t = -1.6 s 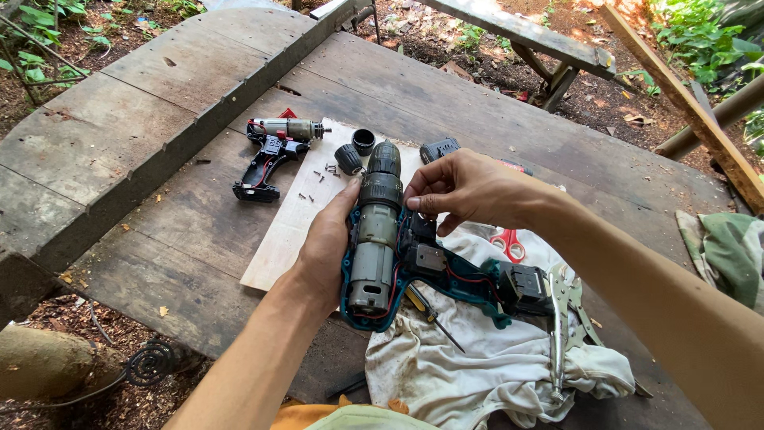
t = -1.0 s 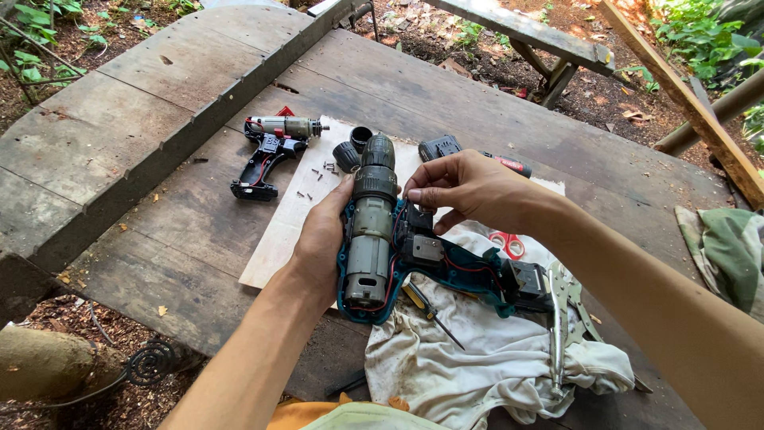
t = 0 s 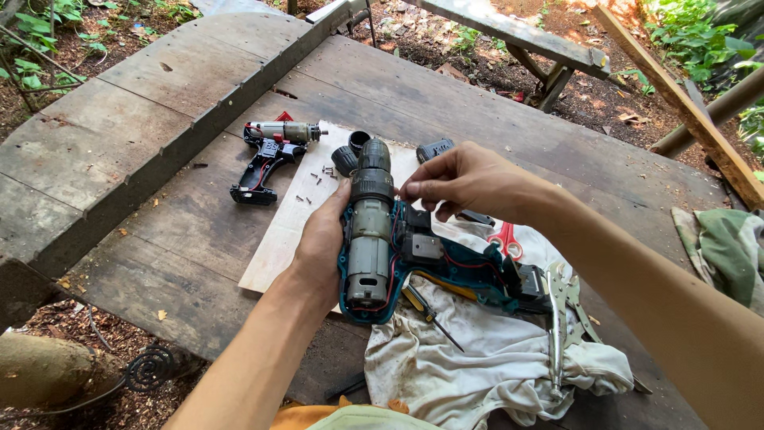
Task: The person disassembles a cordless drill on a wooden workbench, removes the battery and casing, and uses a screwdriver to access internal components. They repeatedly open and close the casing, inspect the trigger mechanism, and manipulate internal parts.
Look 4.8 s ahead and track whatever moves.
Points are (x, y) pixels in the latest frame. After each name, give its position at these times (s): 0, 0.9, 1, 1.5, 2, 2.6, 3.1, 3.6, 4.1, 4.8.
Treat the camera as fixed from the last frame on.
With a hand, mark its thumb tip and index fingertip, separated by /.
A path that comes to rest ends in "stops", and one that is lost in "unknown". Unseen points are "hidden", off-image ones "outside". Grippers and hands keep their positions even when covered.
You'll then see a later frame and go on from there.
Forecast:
teal cordless drill body with motor: (388, 245) (335, 215) (333, 216) (333, 220) (349, 231) (365, 263) (372, 141) (376, 130) (374, 130) (377, 176)
teal and black drill casing half: hidden (426, 253) (425, 254) (461, 222) (547, 152) (421, 168) (425, 194) (424, 189) (421, 190) (420, 197)
left hand: (346, 179)/(384, 188) (280, 179)/(318, 174) (278, 179)/(316, 173) (273, 175)/(312, 170) (288, 172)/(341, 178) (319, 150)/(381, 161) (325, 135)/(386, 158) (328, 128)/(395, 155) (333, 127)/(392, 152) (373, 153)/(391, 164)
right hand: (410, 190)/(404, 195) (454, 276)/(465, 245) (441, 282)/(456, 250) (477, 258)/(488, 225) (550, 183)/(554, 176) (457, 209)/(463, 156) (450, 228)/(453, 165) (451, 222)/(452, 163) (446, 227)/(450, 168) (449, 233)/(445, 173)

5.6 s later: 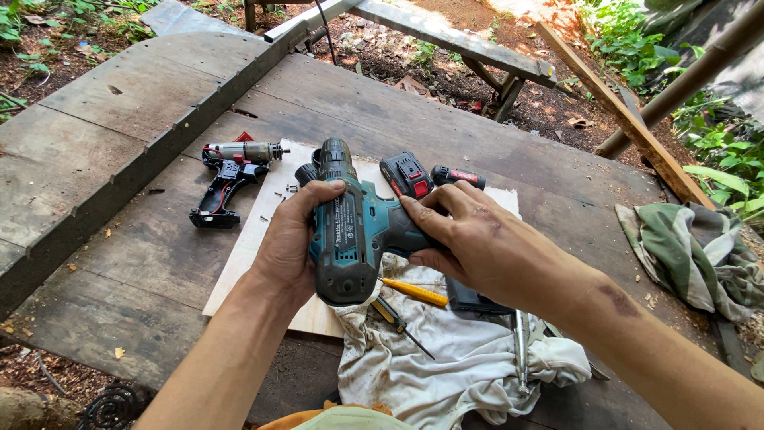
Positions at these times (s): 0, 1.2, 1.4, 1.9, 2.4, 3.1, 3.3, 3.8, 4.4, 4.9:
teal cordless drill body with motor: (339, 205) (353, 216) (352, 217) (358, 226) (357, 217) (352, 217) (352, 216) (360, 219) (357, 215) (355, 215)
teal and black drill casing half: (380, 225) (379, 237) (379, 238) (387, 240) (390, 236) (383, 230) (382, 215) stops
left hand: (334, 184)/(353, 192) (361, 200)/(379, 202) (360, 200)/(376, 200) (366, 199)/(373, 189) (344, 182)/(367, 186) (350, 196)/(362, 198) (337, 189)/(350, 190) (343, 192)/(350, 187) (348, 187)/(350, 181) (354, 195)/(354, 189)
right hand: (410, 262)/(402, 199) (367, 312)/(382, 188) (372, 304)/(385, 187) (378, 312)/(375, 179) (375, 318)/(368, 187) (369, 294)/(378, 182) (429, 195)/(445, 192) (405, 207)/(386, 213) (401, 207)/(381, 216) (405, 206)/(387, 218)

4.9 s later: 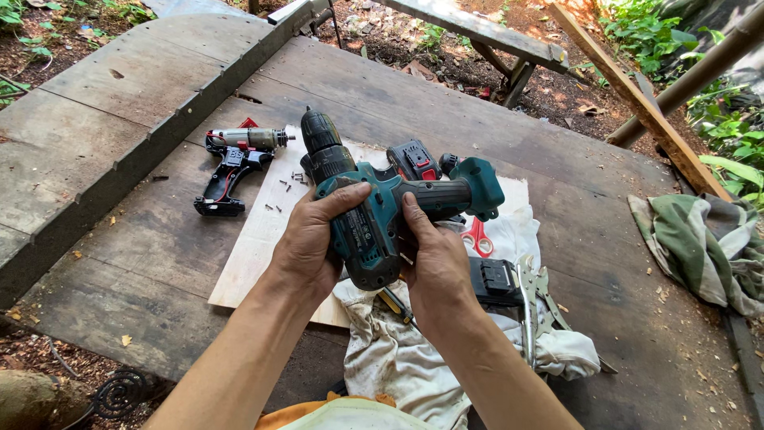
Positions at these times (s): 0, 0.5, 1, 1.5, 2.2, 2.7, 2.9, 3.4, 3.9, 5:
teal cordless drill body with motor: (362, 208) (361, 209) (366, 220) (380, 221) (381, 225) (368, 220) (349, 212) (335, 215) (343, 217) (396, 221)
teal and black drill casing half: (394, 204) (392, 208) (395, 225) (407, 230) (409, 236) (396, 218) (378, 210) (363, 209) (373, 216) (408, 215)
left hand: (362, 187)/(361, 180) (358, 183)/(355, 179) (379, 202)/(363, 174) (389, 199)/(384, 178) (391, 199)/(390, 183) (363, 182)/(366, 185) (336, 173)/(351, 184) (317, 178)/(333, 180) (332, 184)/(343, 185) (379, 236)/(399, 169)
right hand: (414, 199)/(395, 211) (402, 210)/(388, 213) (394, 156)/(382, 150) (401, 173)/(394, 169) (403, 188)/(398, 182) (506, 116)/(501, 119) (517, 164)/(488, 171) (500, 196)/(475, 201) (417, 216)/(415, 214) (424, 217)/(431, 207)

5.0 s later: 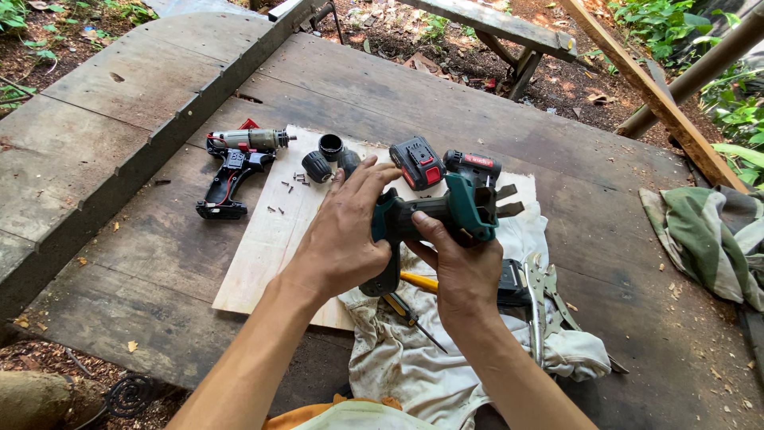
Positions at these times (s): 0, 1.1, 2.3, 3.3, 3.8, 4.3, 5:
teal cordless drill body with motor: (394, 225) (391, 218) (389, 217) (394, 208) (395, 211) (397, 212) (402, 216)
teal and black drill casing half: (406, 219) (399, 210) (395, 212) (402, 202) (404, 206) (405, 207) (412, 212)
left hand: (376, 240)/(395, 172) (397, 232)/(410, 203) (409, 230)/(424, 200) (388, 220)/(407, 179) (395, 222)/(408, 195) (395, 221)/(405, 206) (392, 232)/(413, 179)
right hand: (422, 221)/(430, 209) (477, 174)/(463, 132) (452, 204)/(433, 189) (463, 182)/(456, 166) (452, 186)/(456, 183) (477, 205)/(437, 161) (494, 191)/(495, 189)

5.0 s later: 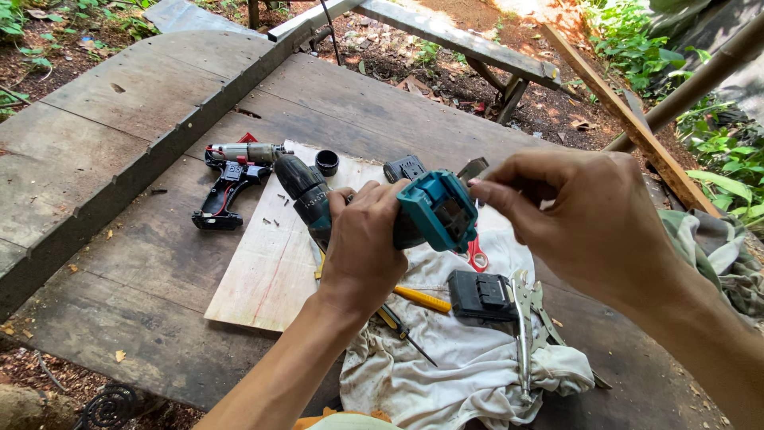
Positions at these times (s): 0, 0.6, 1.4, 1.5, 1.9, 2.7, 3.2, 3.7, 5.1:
left hand: (390, 236)/(411, 185) (396, 234)/(419, 188) (390, 222)/(409, 174) (391, 222)/(408, 178) (391, 225)/(407, 180) (396, 235)/(414, 186) (392, 238)/(414, 192) (390, 232)/(412, 189) (389, 218)/(413, 193)
right hand: (489, 197)/(490, 195) (467, 207)/(462, 204) (474, 211)/(472, 192) (470, 208)/(467, 191) (464, 189)/(470, 193) (465, 197)/(472, 190) (462, 208)/(472, 210) (460, 199)/(458, 201) (463, 202)/(462, 211)

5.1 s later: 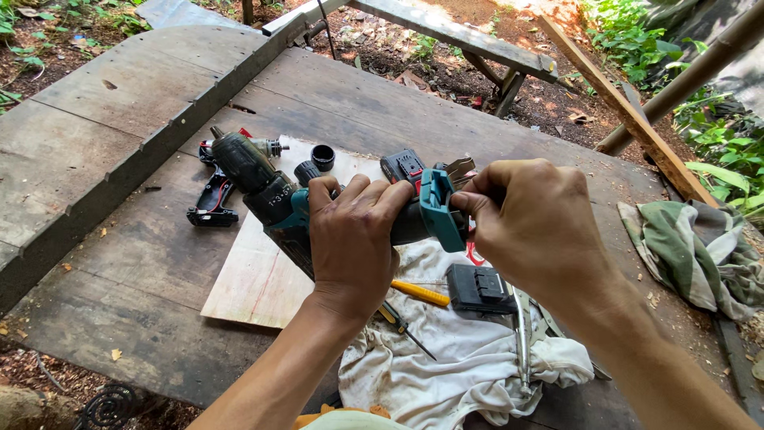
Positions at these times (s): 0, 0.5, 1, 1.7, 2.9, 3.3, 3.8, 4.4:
teal cordless drill body with motor: (400, 221) (399, 222) (381, 202) (387, 208) (393, 200) (408, 218) (393, 205) (393, 205)
teal and black drill casing half: (413, 219) (410, 217) (388, 195) (393, 201) (399, 193) (420, 212) (402, 199) (400, 198)
left hand: (388, 215)/(412, 190) (382, 227)/(407, 188) (373, 206)/(391, 169) (389, 215)/(401, 208) (406, 202)/(405, 199) (406, 212)/(428, 183) (383, 197)/(399, 160) (382, 206)/(401, 160)
right hand: (462, 198)/(461, 207) (451, 202)/(452, 203) (457, 168)/(454, 174) (453, 253)/(420, 175) (458, 197)/(526, 123) (480, 200)/(465, 173) (427, 235)/(472, 154) (425, 204)/(463, 180)

